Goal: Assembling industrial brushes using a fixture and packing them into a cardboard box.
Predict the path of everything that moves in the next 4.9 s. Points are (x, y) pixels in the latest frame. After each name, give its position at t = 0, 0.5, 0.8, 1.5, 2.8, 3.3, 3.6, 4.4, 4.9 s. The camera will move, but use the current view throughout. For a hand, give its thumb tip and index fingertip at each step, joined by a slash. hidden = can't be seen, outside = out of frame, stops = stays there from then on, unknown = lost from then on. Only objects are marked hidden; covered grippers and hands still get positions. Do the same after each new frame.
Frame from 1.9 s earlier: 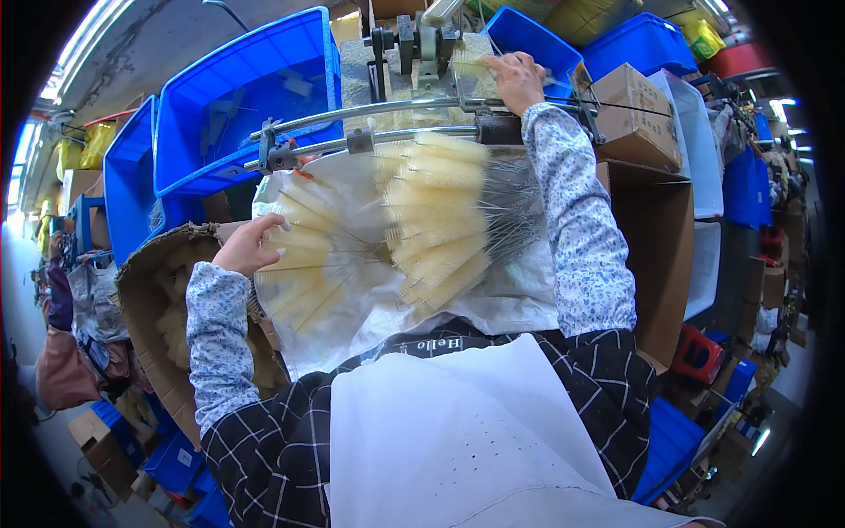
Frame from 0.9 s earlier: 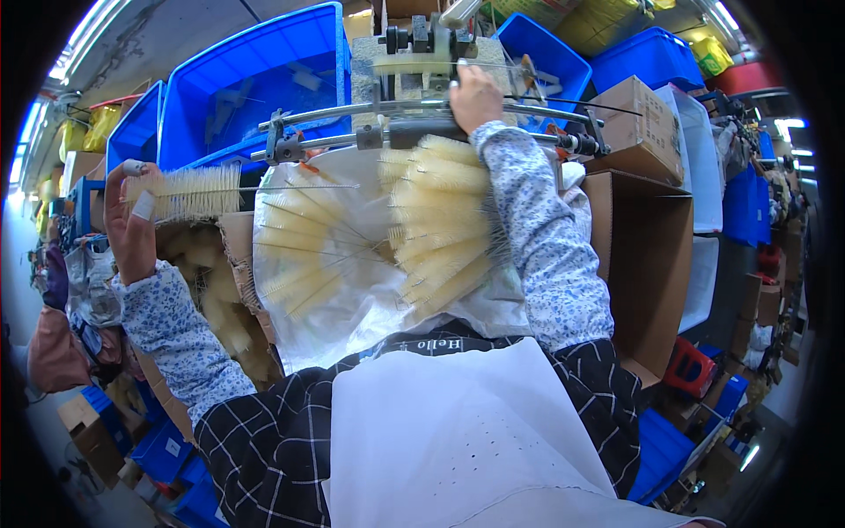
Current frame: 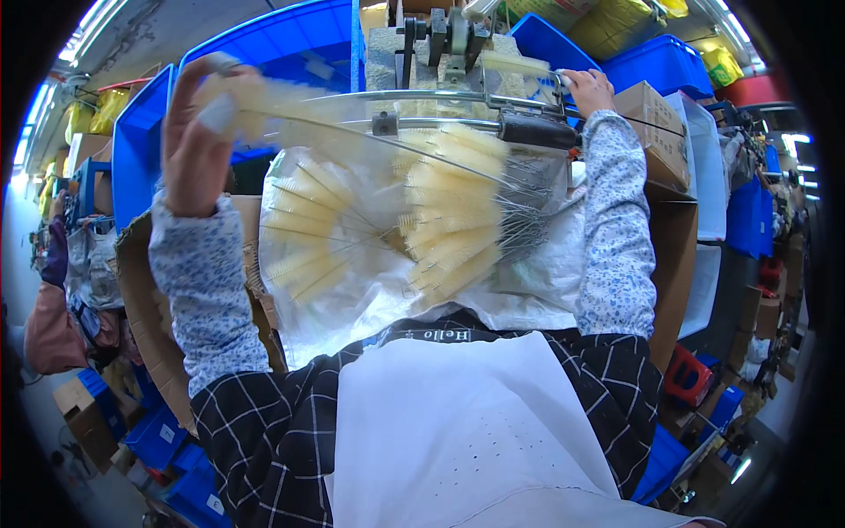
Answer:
cream bristle brush with wire stem: (515, 63) (485, 211) (485, 211) (485, 211) (485, 211) (485, 211) (485, 211) hidden hidden
cream bristle brush with wire stem: (284, 116) (491, 127) (522, 72) (505, 64) (471, 59) (519, 66) (521, 116) (483, 214) (483, 214)
cream bristle brush with wire stem: hidden hidden hidden (304, 223) (191, 157) (267, 100) (433, 108) (506, 69) (508, 69)
cream bristle brush with wire stem: hidden hidden hidden hidden (342, 253) (342, 253) (342, 253) (339, 260) (281, 226)
sliding metal fixture carriage with black grip: (535, 121) (535, 122) (536, 123) (530, 123) (485, 114) (539, 124) (541, 127) (528, 122) (531, 122)
left hand: (214, 109)/(229, 55) (487, 134)/(487, 72) (334, 250)/(335, 200) (281, 230)/(287, 201) (135, 172)/(124, 131) (181, 101)/(186, 54) (361, 90)/(364, 18) (318, 286)/(325, 250) (251, 237)/(247, 208)
right hand: (581, 81)/(578, 74) (526, 152)/(501, 125) (546, 93)/(539, 75) (532, 77)/(516, 59) (513, 84)/(520, 68) (577, 76)/(574, 67) (589, 127)/(573, 115) (531, 85)/(524, 69) (530, 85)/(520, 68)

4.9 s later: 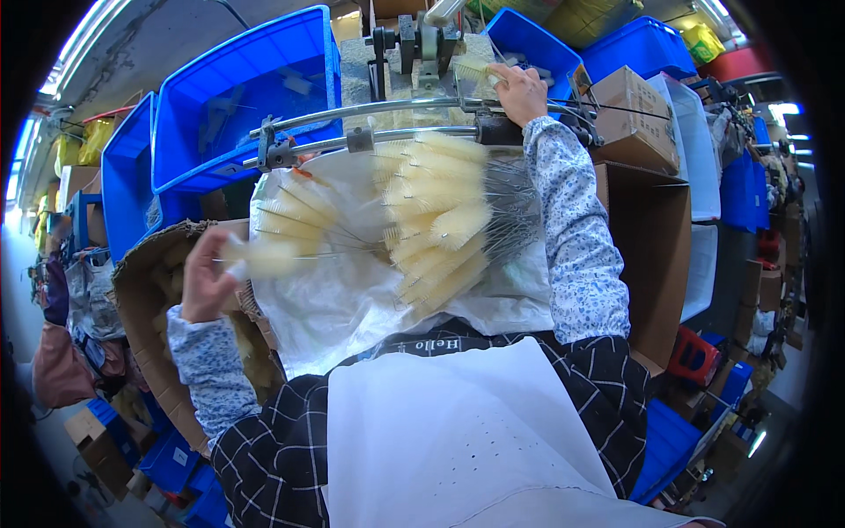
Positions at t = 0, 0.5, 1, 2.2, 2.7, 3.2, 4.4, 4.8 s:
cream bristle brush with wire stem: (475, 70) (485, 64) (435, 61) (506, 66) (483, 188) hidden hidden hidden
cream bristle brush with wire stem: (264, 257) (182, 227) (162, 222) (338, 122) (504, 127) (475, 74) (487, 64) (431, 62)
bundle of cream wire-stem brushes: (449, 224) (449, 224) (449, 224) (449, 224) (449, 224) (440, 241) (442, 233) (442, 233)
sliding metal fixture carriage with black grip: (504, 121) (508, 123) (456, 115) (514, 123) (509, 122) (503, 121) (510, 123) (450, 120)
left hand: (238, 271)/(231, 242) (122, 262)/(119, 223) (103, 267)/(98, 220) (250, 104)/(269, 47) (497, 136)/(499, 63) (462, 235)/(446, 157) (285, 237)/(273, 203) (284, 251)/(280, 227)
right hand: (500, 84)/(488, 67) (523, 86)/(527, 62) (480, 81)/(483, 65) (566, 85)/(558, 78) (528, 127)/(504, 111) (501, 84)/(485, 67) (527, 88)/(534, 68) (474, 81)/(479, 63)

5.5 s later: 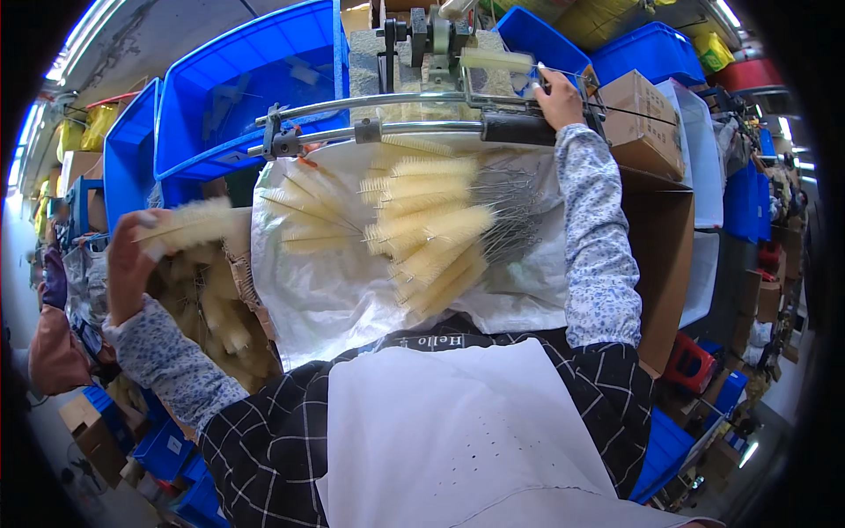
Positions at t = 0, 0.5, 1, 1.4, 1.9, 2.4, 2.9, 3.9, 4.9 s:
cream bristle brush with wire stem: (498, 61) (512, 75) (450, 166) (450, 166) (450, 166) (450, 166) (450, 166) hidden hidden
cream bristle brush with wire stem: (191, 226) (367, 148) (497, 66) (484, 64) (483, 60) (484, 60) (415, 55) (504, 100) (458, 165)
cream bristle brush with wire stem: (314, 239) (314, 239) (314, 239) (322, 242) (268, 207) (205, 189) (202, 169) (413, 119) (487, 67)
sliding metal fixture carriage with black grip: (516, 120) (519, 120) (519, 120) (512, 119) (513, 121) (505, 119) (425, 117) (527, 127) (514, 120)
left hand: (161, 246)/(154, 217) (325, 157)/(330, 108) (331, 225)/(324, 184) (300, 261)/(304, 229) (241, 218)/(233, 193) (157, 205)/(146, 181) (132, 198)/(125, 171) (358, 110)/(360, 70) (277, 219)/(275, 198)
right hand: (536, 83)/(540, 70) (577, 97)/(568, 90) (515, 85)/(505, 74) (513, 82)/(504, 66) (517, 71)/(499, 52) (524, 83)/(530, 66) (459, 77)/(464, 58) (576, 115)/(560, 109) (513, 81)/(501, 65)

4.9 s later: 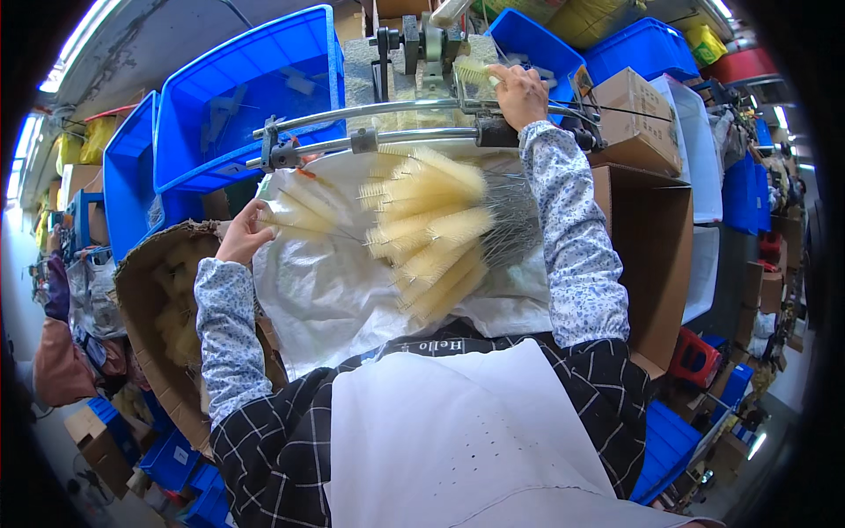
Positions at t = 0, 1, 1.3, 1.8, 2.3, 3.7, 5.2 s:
cream bristle brush with wire stem: (475, 73) (470, 66) (478, 63) (459, 63) (419, 62) (457, 196) (457, 196)
cream bristle brush with wire stem: (297, 224) (238, 226) (240, 218) (206, 222) (203, 222) (492, 79) (472, 65)
cream bristle brush with wire stem: (310, 202) (310, 202) (310, 202) (310, 202) (310, 202) (315, 207) (194, 214)
sliding metal fixture carriage with black grip: (504, 124) (503, 124) (505, 124) (479, 121) (437, 123) (512, 126) (494, 122)
left hand: (275, 232)/(272, 211) (206, 226)/(197, 201) (202, 219)/(193, 193) (156, 229)/(146, 197) (145, 231)/(135, 199) (310, 226)/(315, 191) (139, 232)/(129, 200)
right hand: (502, 85)/(490, 69) (498, 78)/(484, 64) (505, 79)/(497, 56) (499, 84)/(504, 67) (465, 85)/(469, 67) (511, 90)/(503, 76) (513, 85)/(520, 69)

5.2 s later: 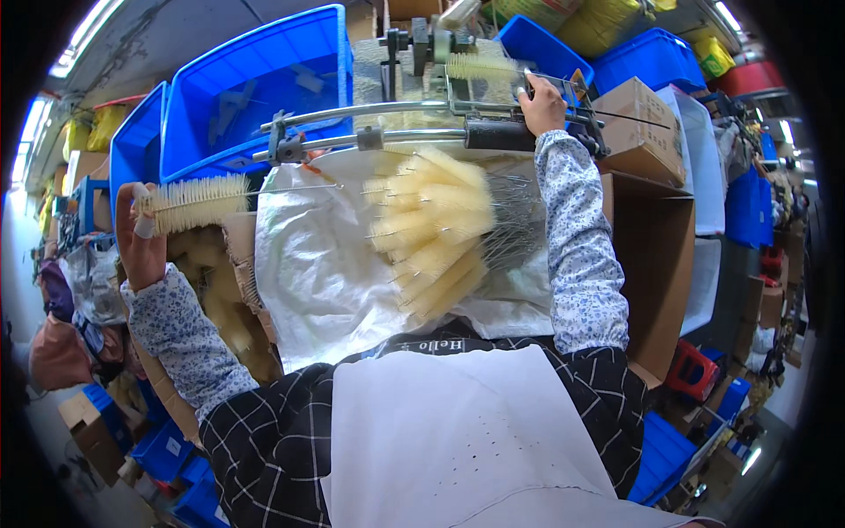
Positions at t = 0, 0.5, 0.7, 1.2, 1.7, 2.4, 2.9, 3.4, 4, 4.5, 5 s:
cream bristle brush with wire stem: (481, 69) (417, 62) (445, 64) (506, 69) (468, 206) hidden hidden hidden hidden hidden hidden
cream bristle brush with wire stem: (198, 202) (215, 166) (204, 171) (253, 132) (526, 128) (489, 77) (486, 69) (489, 69) (412, 66) (502, 69) (521, 74)
bundle of cream wire-stem brushes: (446, 231) (446, 231) (446, 231) (446, 231) (446, 231) (442, 243) (445, 256) (442, 254) (436, 260) (439, 247) (473, 238)
sliding metal fixture carriage with black grip: (500, 127) (425, 122) (460, 123) (527, 127) (523, 127) (516, 126) (518, 127) (507, 126) (422, 124) (525, 130) (541, 132)
left hand: (143, 215)/(135, 183) (140, 192)/(136, 145) (126, 201)/(120, 157) (142, 158)/(154, 94) (494, 131)/(502, 74) (452, 229)/(446, 153) (467, 255)/(469, 189) (466, 255)/(466, 188) (465, 251)/(460, 183) (460, 235)/(463, 171) (456, 205)/(463, 127)
right hand: (521, 90)/(528, 74) (457, 84)/(464, 69) (488, 87)/(491, 74) (563, 76)/(562, 67) (540, 141)/(511, 115) (514, 89)/(505, 74) (509, 78)/(495, 61) (528, 93)/(534, 74) (460, 83)/(464, 68) (549, 83)/(550, 72) (573, 101)/(566, 95)

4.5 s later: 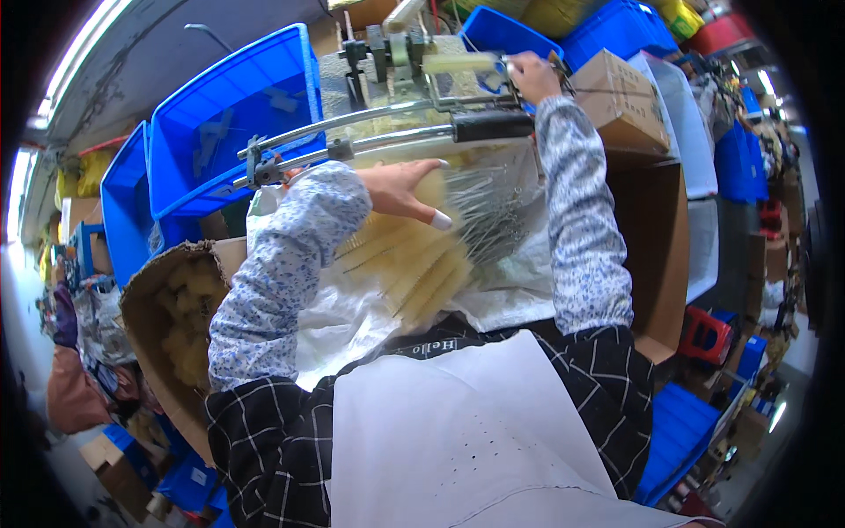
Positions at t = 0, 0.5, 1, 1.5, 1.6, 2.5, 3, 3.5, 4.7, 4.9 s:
bundle of cream wire-stem brushes: (422, 247) (447, 232) (442, 241) (429, 254) (422, 251) (508, 286) (680, 282) (653, 262) (562, 278) (567, 280)
left hand: (439, 231)/(436, 168) (422, 202)/(421, 125) (449, 204)/(432, 155) (456, 229)/(440, 191) (450, 227)/(436, 191) (506, 265)/(513, 202) (722, 288)/(744, 232) (530, 250)/(555, 219) (522, 254)/(523, 249) (521, 260)/(526, 245)
right hand: (509, 67)/(510, 56) (535, 81)/(527, 76) (503, 253)/(488, 256) (483, 211)/(449, 209) (473, 203)/(440, 205) (535, 221)/(535, 204) (744, 267)/(746, 258) (609, 256)/(614, 237) (549, 296)/(547, 285) (544, 304)/(547, 293)

